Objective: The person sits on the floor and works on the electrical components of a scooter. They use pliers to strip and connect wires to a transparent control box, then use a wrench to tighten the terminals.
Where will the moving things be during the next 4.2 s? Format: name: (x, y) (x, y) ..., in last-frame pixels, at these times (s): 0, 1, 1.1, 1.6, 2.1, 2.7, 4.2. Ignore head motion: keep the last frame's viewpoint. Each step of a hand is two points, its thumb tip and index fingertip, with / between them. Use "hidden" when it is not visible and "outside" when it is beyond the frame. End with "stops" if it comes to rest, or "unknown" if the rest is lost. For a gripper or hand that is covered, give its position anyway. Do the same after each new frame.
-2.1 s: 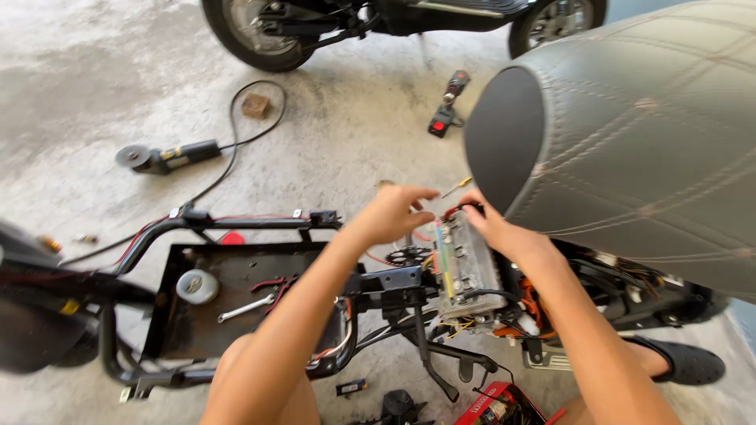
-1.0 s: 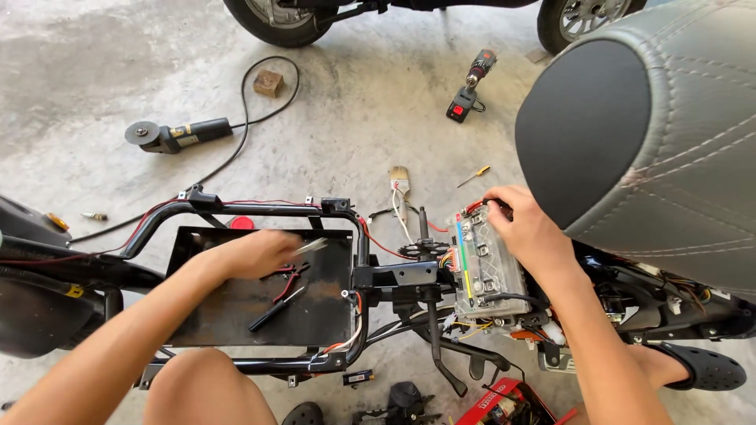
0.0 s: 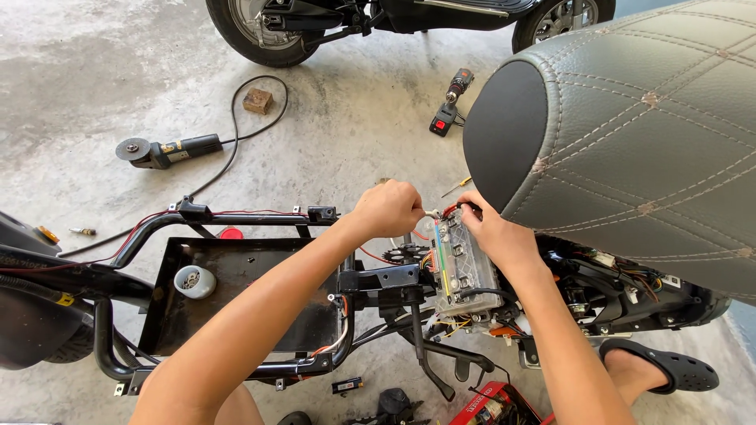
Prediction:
silver socket wrench: (424, 213) hidden hidden (443, 210) (448, 217) (448, 217) (421, 213)
left hand: (417, 215)/(416, 215) (421, 220)/(423, 216) (419, 227)/(421, 219) (419, 216)/(418, 208) (431, 220)/(419, 219) (429, 219)/(422, 218) (397, 207)/(405, 210)

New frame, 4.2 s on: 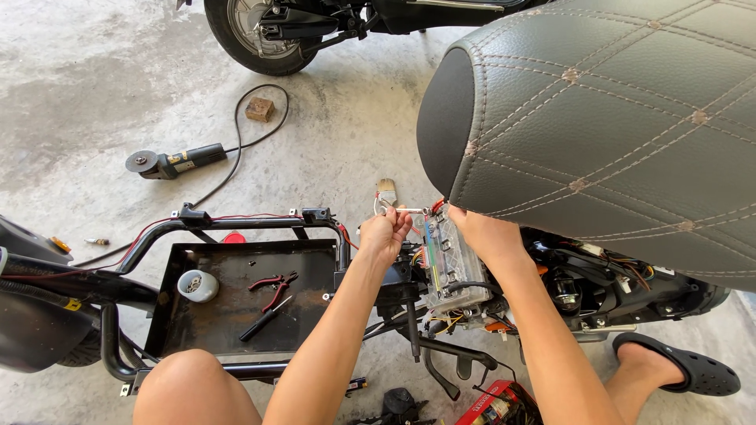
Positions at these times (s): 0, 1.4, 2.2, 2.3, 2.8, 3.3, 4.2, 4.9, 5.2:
silver socket wrench: (406, 211) (410, 217) (420, 228) (422, 230) (431, 242) (422, 224) (434, 231) (427, 218) (415, 223)
left hand: (391, 207)/(398, 209) (397, 219)/(402, 220) (455, 179)/(452, 160) (458, 194)/(459, 179) (426, 278)/(428, 244) (415, 238)/(420, 224) (441, 244)/(435, 219) (437, 237)/(432, 217) (424, 242)/(421, 221)

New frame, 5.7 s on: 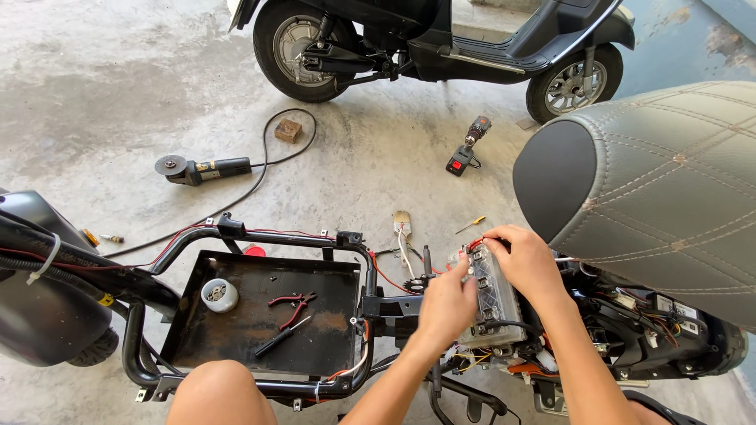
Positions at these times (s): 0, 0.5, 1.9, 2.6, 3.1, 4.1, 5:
silver socket wrench: (462, 256) (452, 257) (461, 223) (417, 243) (432, 238) hidden (471, 277)
left hand: (473, 279)/(467, 256) (441, 273)/(443, 269) (479, 204)/(487, 196) (402, 257)/(404, 253) (442, 239)/(436, 248) (491, 186)/(488, 158) (463, 314)/(473, 290)

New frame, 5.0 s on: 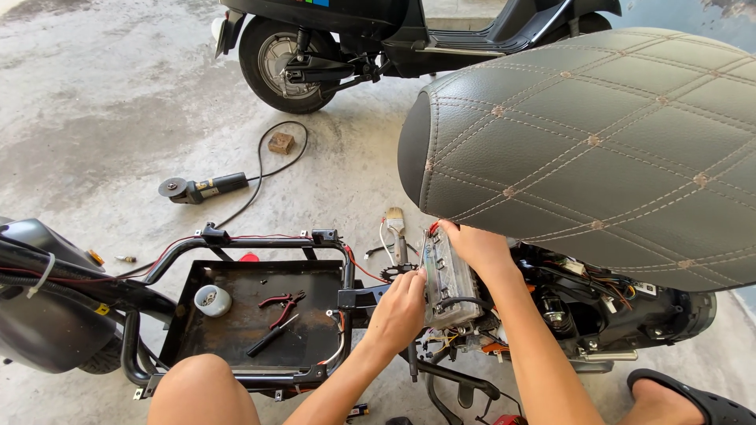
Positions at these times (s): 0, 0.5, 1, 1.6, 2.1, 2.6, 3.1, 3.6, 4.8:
silver socket wrench: (422, 259) (413, 246) (406, 245) (424, 239) (425, 241) (415, 246) (406, 226) hidden (422, 258)
left hand: (416, 295)/(423, 270) (409, 267)/(406, 255) (403, 265)/(405, 251) (428, 259)/(423, 246) (432, 264)/(424, 239) (406, 266)/(406, 256) (399, 227)/(400, 219) (425, 183)/(414, 180) (425, 292)/(427, 279)

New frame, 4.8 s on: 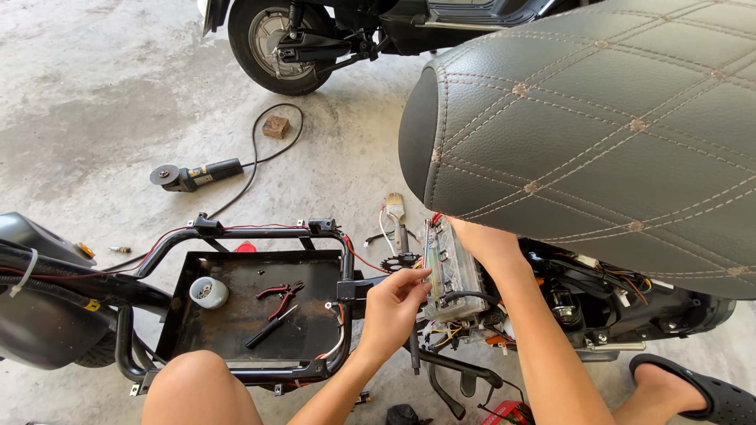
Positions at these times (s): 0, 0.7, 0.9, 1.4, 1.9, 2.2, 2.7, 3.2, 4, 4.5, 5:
silver socket wrench: (424, 250) (415, 241) (411, 241) (410, 234) (407, 222) hidden hidden hidden hidden (394, 186) (391, 185)
left hand: (427, 285)/(429, 271) (401, 268)/(406, 256) (396, 261)/(399, 254) (391, 254)/(393, 245) (391, 222)/(393, 222) (401, 191)/(401, 192) (441, 183)/(428, 151) (436, 229)/(437, 222) (417, 212)/(423, 202) (397, 186)/(407, 187) (394, 185)/(404, 187)
right hand: (442, 209)/(448, 195) (440, 211)/(448, 196) (440, 209)/(450, 190) (445, 206)/(456, 192) (446, 213)/(460, 197) (441, 217)/(466, 192) (446, 208)/(458, 186) (448, 207)/(455, 198) (442, 212)/(444, 202) (428, 203)/(429, 194) (429, 202)/(425, 193)

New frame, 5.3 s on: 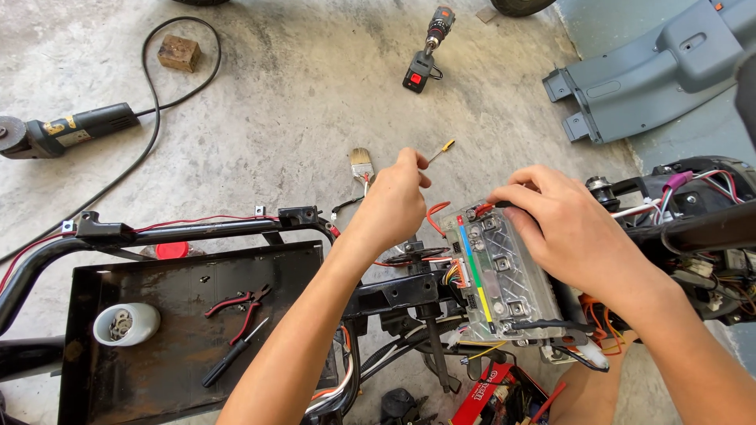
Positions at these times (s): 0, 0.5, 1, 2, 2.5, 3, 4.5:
silver socket wrench: (425, 185) (440, 199) (425, 198) (426, 203) (431, 209) (463, 181) (487, 283)
left hand: (411, 192)/(421, 169) (458, 191)/(448, 187) (409, 174)/(412, 185) (409, 181)/(415, 194) (412, 186)/(418, 196) (475, 150)/(478, 136) (493, 334)/(482, 322)
right hand: (507, 215)/(494, 194) (503, 216)/(493, 198) (503, 221)/(491, 186) (499, 219)/(493, 199) (495, 220)/(488, 201) (496, 221)/(491, 208) (540, 227)/(529, 195)

